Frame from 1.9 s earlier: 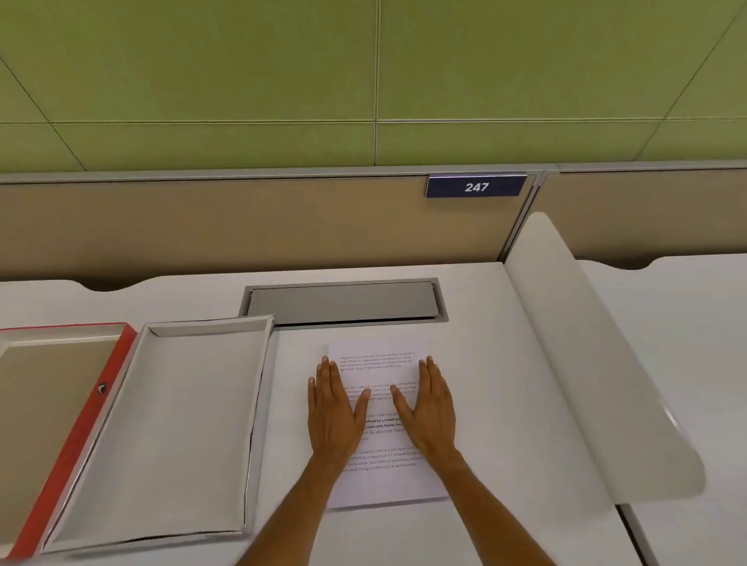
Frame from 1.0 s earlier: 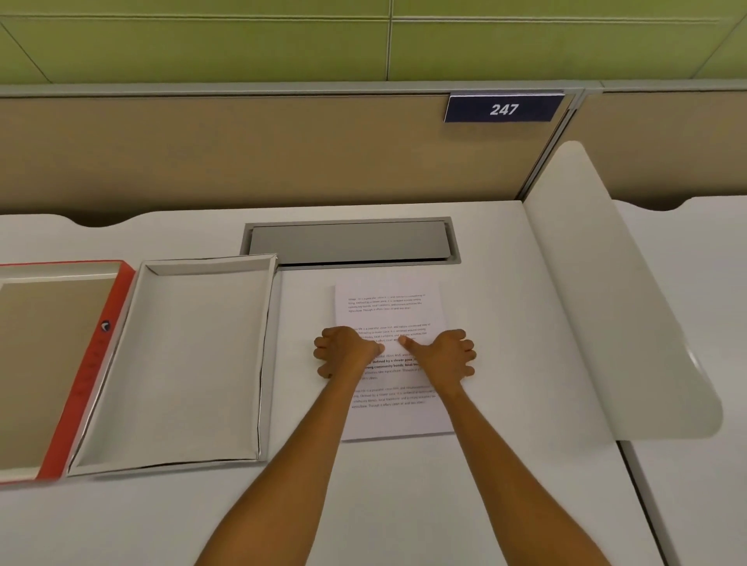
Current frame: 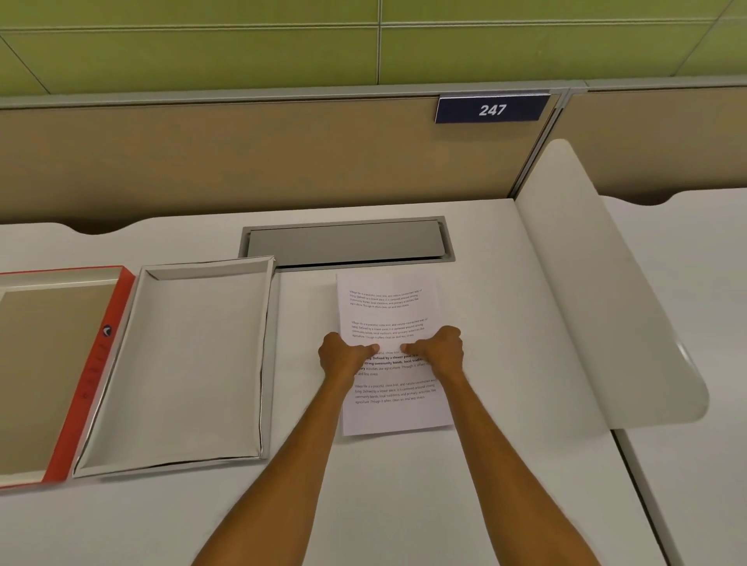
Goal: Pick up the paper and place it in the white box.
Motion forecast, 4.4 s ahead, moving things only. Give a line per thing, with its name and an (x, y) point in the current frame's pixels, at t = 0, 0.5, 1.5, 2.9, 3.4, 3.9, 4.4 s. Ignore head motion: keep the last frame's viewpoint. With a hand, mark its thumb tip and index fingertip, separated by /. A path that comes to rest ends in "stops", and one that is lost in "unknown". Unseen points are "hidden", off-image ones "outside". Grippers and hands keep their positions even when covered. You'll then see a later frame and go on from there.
stack of printed paper: (391, 349) (387, 309) (396, 336) (266, 367) (168, 367) (168, 361) (176, 354)
left hand: (380, 349)/(360, 346) (365, 320)/(334, 307) (375, 338)/(333, 310) (244, 343)/(228, 345) (148, 351)/(139, 347) (147, 349)/(144, 342) (153, 343)/(149, 338)
right hand: (400, 347)/(431, 341) (415, 319)/(444, 308) (411, 339)/(454, 306) (295, 346)/(320, 340) (198, 348)/(232, 338) (198, 343)/(218, 335) (215, 341)/(234, 333)

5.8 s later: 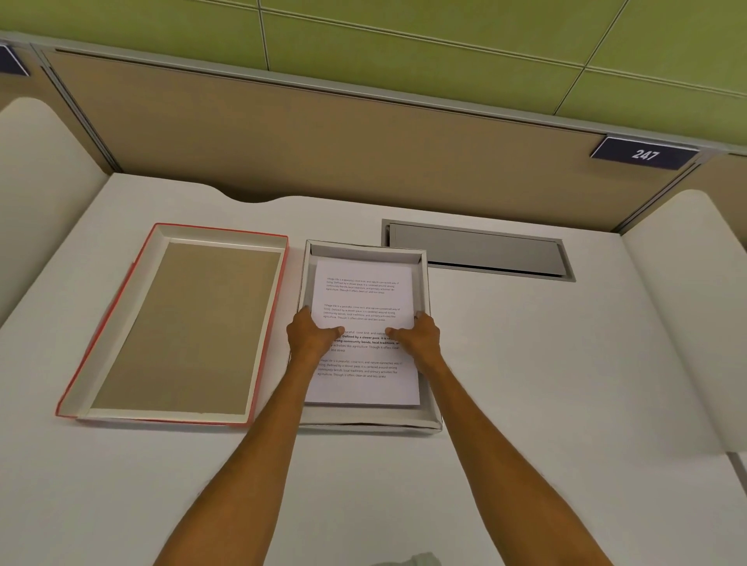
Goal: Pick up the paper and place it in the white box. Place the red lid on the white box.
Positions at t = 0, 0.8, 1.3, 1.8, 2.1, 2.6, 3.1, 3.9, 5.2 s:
red box lid: (189, 321) (189, 321) (189, 321) (189, 321) (189, 321) (189, 321) (189, 321) (189, 317) (248, 279)
left hand: (345, 328)/(321, 318) (357, 373)/(355, 374) (367, 376)/(363, 371) (365, 377)/(362, 373) (363, 373)/(360, 370) (196, 319)/(196, 316) (108, 342)/(81, 332) (99, 329)/(77, 319) (227, 263)/(223, 276)
right hand: (386, 331)/(407, 320) (371, 277)/(383, 258) (357, 280)/(365, 260) (356, 283)/(364, 263) (356, 283)/(364, 262) (296, 277)/(318, 258) (252, 329)/(275, 319) (258, 346)/(269, 346) (251, 244)/(255, 242)

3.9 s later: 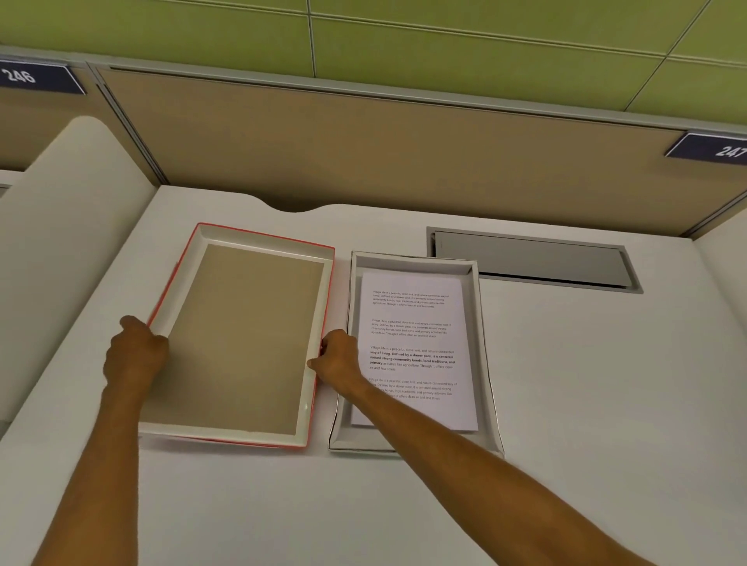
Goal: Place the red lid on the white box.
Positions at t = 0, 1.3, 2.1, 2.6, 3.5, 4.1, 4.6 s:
red box lid: (238, 333) (307, 303) (415, 340) (416, 347) (417, 352) stops
left hand: (155, 348)/(134, 337) (283, 284)/(276, 296) (337, 317)/(334, 300) (348, 321)/(340, 301) (396, 331)/(380, 298) stops
right hand: (308, 365)/(319, 365) (315, 270)/(315, 264) (509, 313)/(492, 335) (499, 344)/(487, 358) (444, 328)/(465, 298) (439, 338)/(462, 306) (445, 339)/(472, 307)

